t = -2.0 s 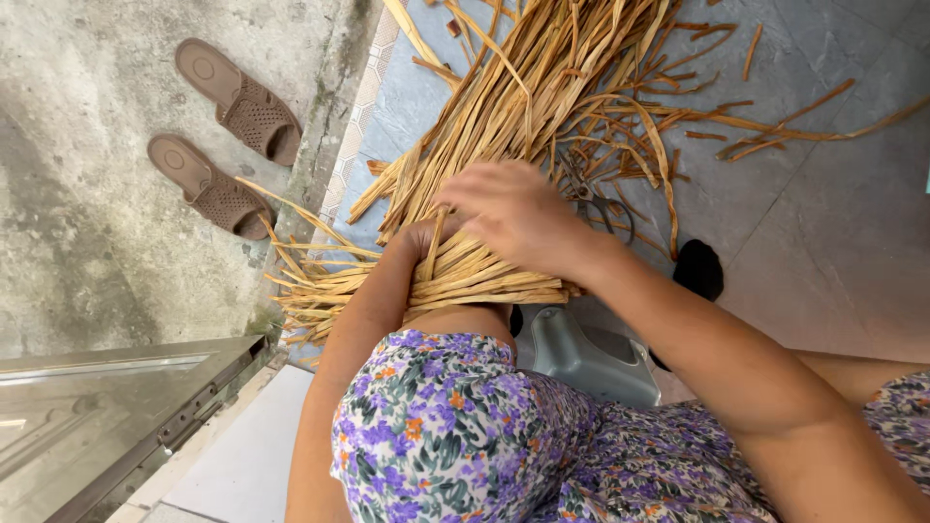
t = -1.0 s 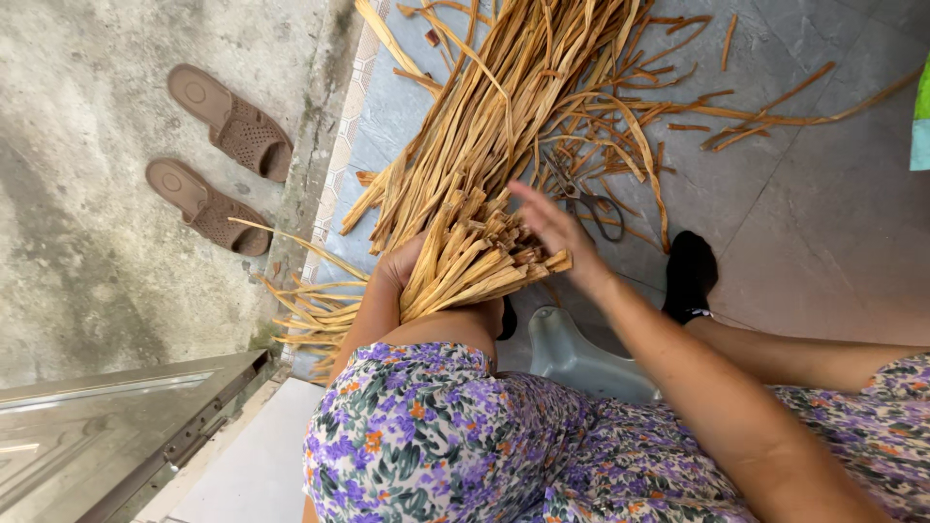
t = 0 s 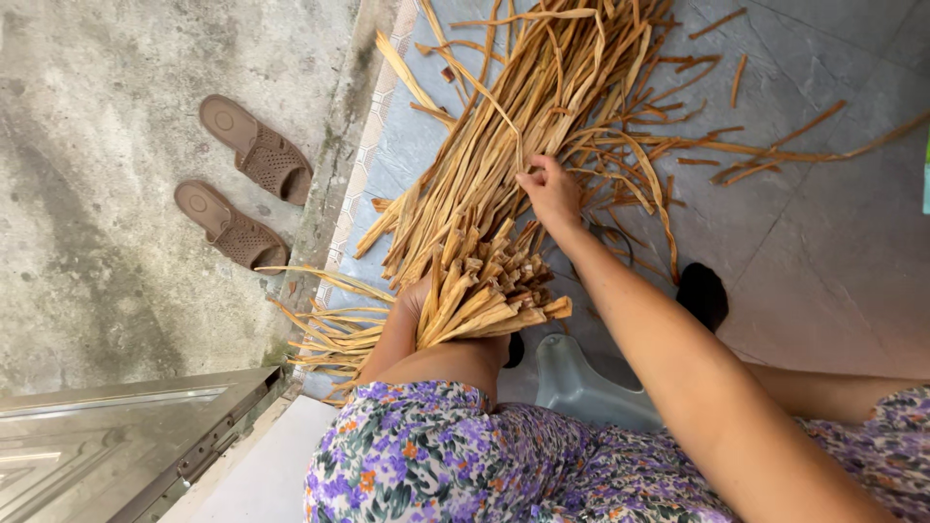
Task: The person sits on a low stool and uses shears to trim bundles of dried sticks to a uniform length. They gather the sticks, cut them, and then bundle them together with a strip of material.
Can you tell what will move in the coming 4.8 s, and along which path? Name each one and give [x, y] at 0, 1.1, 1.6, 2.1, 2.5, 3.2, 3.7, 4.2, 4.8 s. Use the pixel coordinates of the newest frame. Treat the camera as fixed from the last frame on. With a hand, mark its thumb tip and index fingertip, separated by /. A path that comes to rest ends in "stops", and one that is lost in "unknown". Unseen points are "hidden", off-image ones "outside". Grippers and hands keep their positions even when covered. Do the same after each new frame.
large bundle of dried stalks: [443, 302] [430, 295] [446, 289] [461, 250] [475, 244] [455, 256] [441, 229] [575, 419] [596, 400]
single dried tying strip: [487, 96] [592, 167] [569, 237] [539, 333] [571, 312] [467, 180] [612, 143] outside outside
left hand: [459, 241]/[481, 255] [476, 240]/[494, 252] [477, 242]/[494, 252] [496, 191]/[508, 198] [503, 175]/[510, 174] [487, 182]/[487, 188] [575, 49]/[557, 41] [915, 288]/[856, 260] outside/[908, 279]
right hand: [523, 176]/[533, 166] [585, 218]/[578, 215] [528, 277]/[524, 260] [547, 316]/[530, 296] [559, 292]/[553, 275] [493, 221]/[498, 222] [592, 131]/[638, 136] outside outside

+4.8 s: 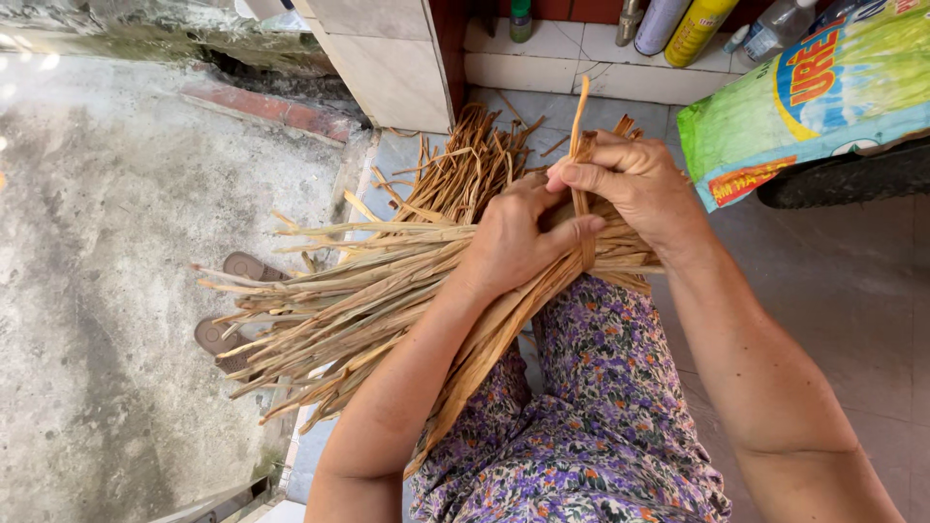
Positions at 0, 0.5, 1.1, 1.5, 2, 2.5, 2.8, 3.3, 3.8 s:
large bundle of dried stalks: [453, 283] [452, 271] [441, 278] [435, 287] [443, 291] [436, 290] [442, 287] stops
single dried tying strip: [584, 225] [568, 223] [574, 213] [563, 255] [565, 266] [564, 254] [569, 242] [582, 275] [575, 261]
left hand: [587, 221]/[566, 194] [570, 198]/[569, 189] [574, 249]/[546, 207] [571, 242]/[555, 238] [581, 244]/[562, 239] [572, 246]/[565, 239] [576, 246]/[569, 238] [576, 262]/[575, 245] [569, 248]/[551, 221]
right hand: [563, 175]/[557, 182] [574, 219]/[567, 134] [560, 234]/[557, 223] [603, 224]/[599, 203] [580, 237]/[583, 218] [573, 235]/[577, 249] [571, 216]/[578, 202] [582, 260]/[599, 261] [567, 228]/[578, 211]

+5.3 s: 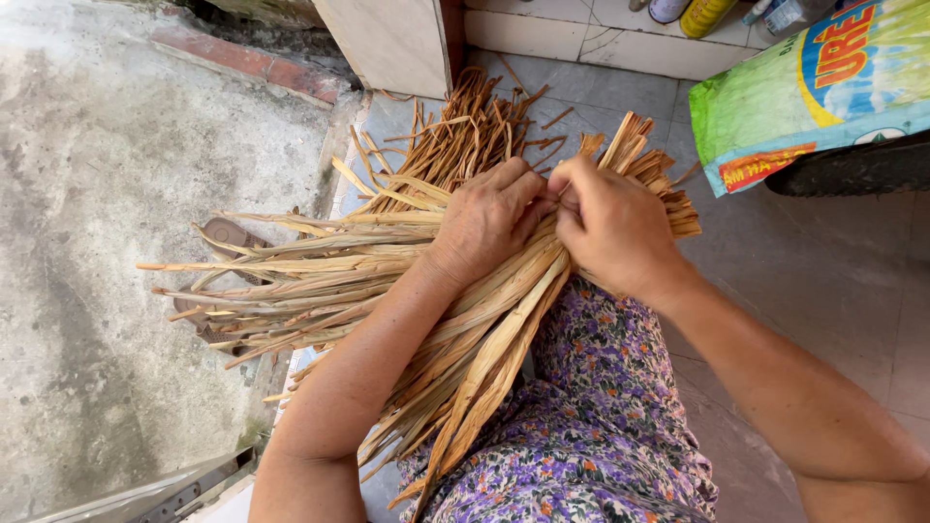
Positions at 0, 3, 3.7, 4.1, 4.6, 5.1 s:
large bundle of dried stalks: [443, 283] [916, 348] [682, 219] stops
single dried tying strip: [559, 211] hidden hidden [713, 251] stops
metal shears: hidden hidden [521, 245] [522, 258] [527, 263] [542, 250]
left hand: [549, 205]/[536, 193] [452, 112]/[453, 89] [441, 159]/[431, 143] [434, 138]/[427, 124] [409, 172]/[399, 162] [426, 244]/[410, 231]
right hand: [564, 210]/[565, 190] [877, 382]/[905, 336] [725, 146]/[729, 105] [537, 260]/[540, 249] [538, 288]/[552, 263] [557, 265]/[560, 250]

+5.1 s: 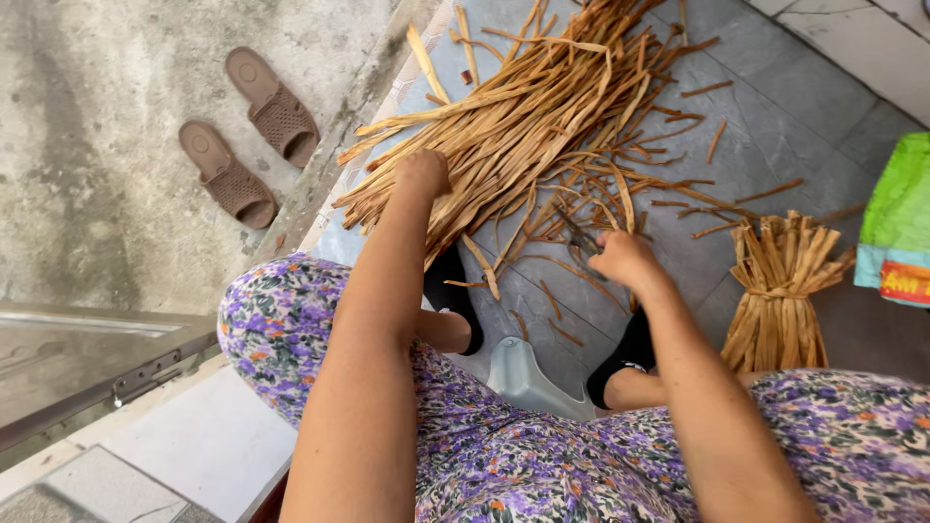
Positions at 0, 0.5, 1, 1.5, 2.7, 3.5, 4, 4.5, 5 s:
metal shears: [581, 240] [722, 196] [781, 203] [692, 333] [870, 354] outside [820, 357] [765, 345] [752, 331]
small bunch of dried stalks: hidden [462, 173] [531, 201] [598, 238] [614, 298] [613, 301] [611, 312] [567, 232] [566, 224]
left hand: [449, 189]/[434, 164] [461, 185]/[455, 180] [553, 167]/[560, 176] [616, 180]/[650, 191] [608, 352]/[626, 287] [591, 333]/[600, 276] [621, 353]/[635, 300] [570, 256]/[558, 221] [558, 251]/[550, 191]
right hand: [592, 262]/[600, 242] [710, 242]/[702, 197] [719, 212]/[751, 174] [611, 312]/[708, 235] [792, 360]/[830, 267] [875, 355]/outside [741, 355]/[781, 271] [701, 374]/[743, 291] [689, 360]/[730, 277]

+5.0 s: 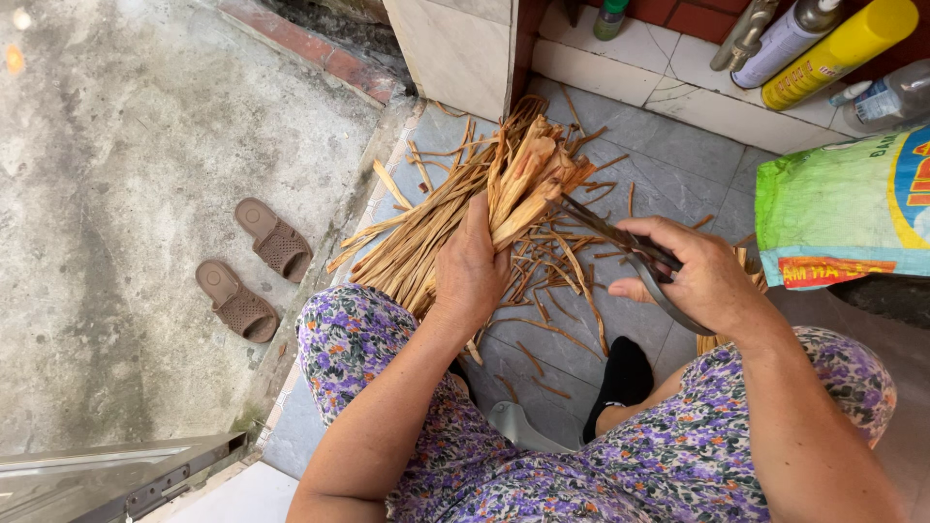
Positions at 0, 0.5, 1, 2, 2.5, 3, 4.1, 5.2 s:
metal shears: [632, 247] [643, 249] [691, 211] [750, 152] [722, 172] [704, 174] [610, 248] [613, 244]
small bunch of dried stalks: [506, 215] [506, 217] [510, 217] [624, 220] [511, 210] [420, 177] [356, 187] [375, 184]
left hand: [506, 238]/[489, 193] [515, 240]/[487, 191] [509, 244]/[486, 197] [573, 251]/[625, 265] [476, 164]/[502, 180] [347, 156]/[376, 161] [324, 173]/[355, 174] [328, 161]/[364, 163]
right hand: [614, 295]/[623, 231] [618, 285]/[626, 233] [657, 233]/[665, 200] [648, 209]/[666, 170] [607, 258]/[627, 183] [665, 201]/[678, 158] [592, 284]/[586, 248] [595, 284]/[588, 240]

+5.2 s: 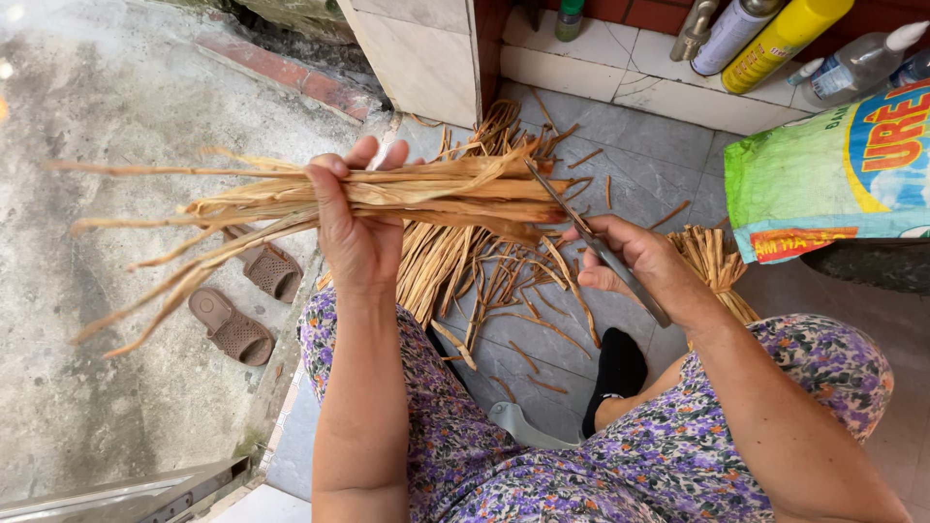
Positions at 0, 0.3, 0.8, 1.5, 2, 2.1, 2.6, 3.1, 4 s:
metal shears: [593, 241] [597, 246] [591, 250] [592, 250] [590, 244] [591, 242] [644, 213] [598, 186] [547, 229]
small bunch of dried stalks: [356, 195] [347, 197] [337, 200] [340, 205] [352, 191] [350, 192] [382, 190] [404, 200] [423, 192]
left hand: [308, 175]/[344, 175] [305, 181]/[339, 183] [307, 185]/[341, 183] [323, 191]/[355, 188] [316, 173]/[345, 168] [319, 173]/[349, 169] [350, 167]/[377, 164] [405, 175]/[433, 176] [482, 185]/[503, 182]
right hand: [578, 282]/[568, 240] [585, 283]/[568, 245] [585, 277]/[567, 254] [580, 278]/[566, 251] [573, 277]/[567, 244] [572, 273]/[568, 245] [589, 241]/[608, 208] [565, 215]/[588, 181] [529, 269]/[555, 198]

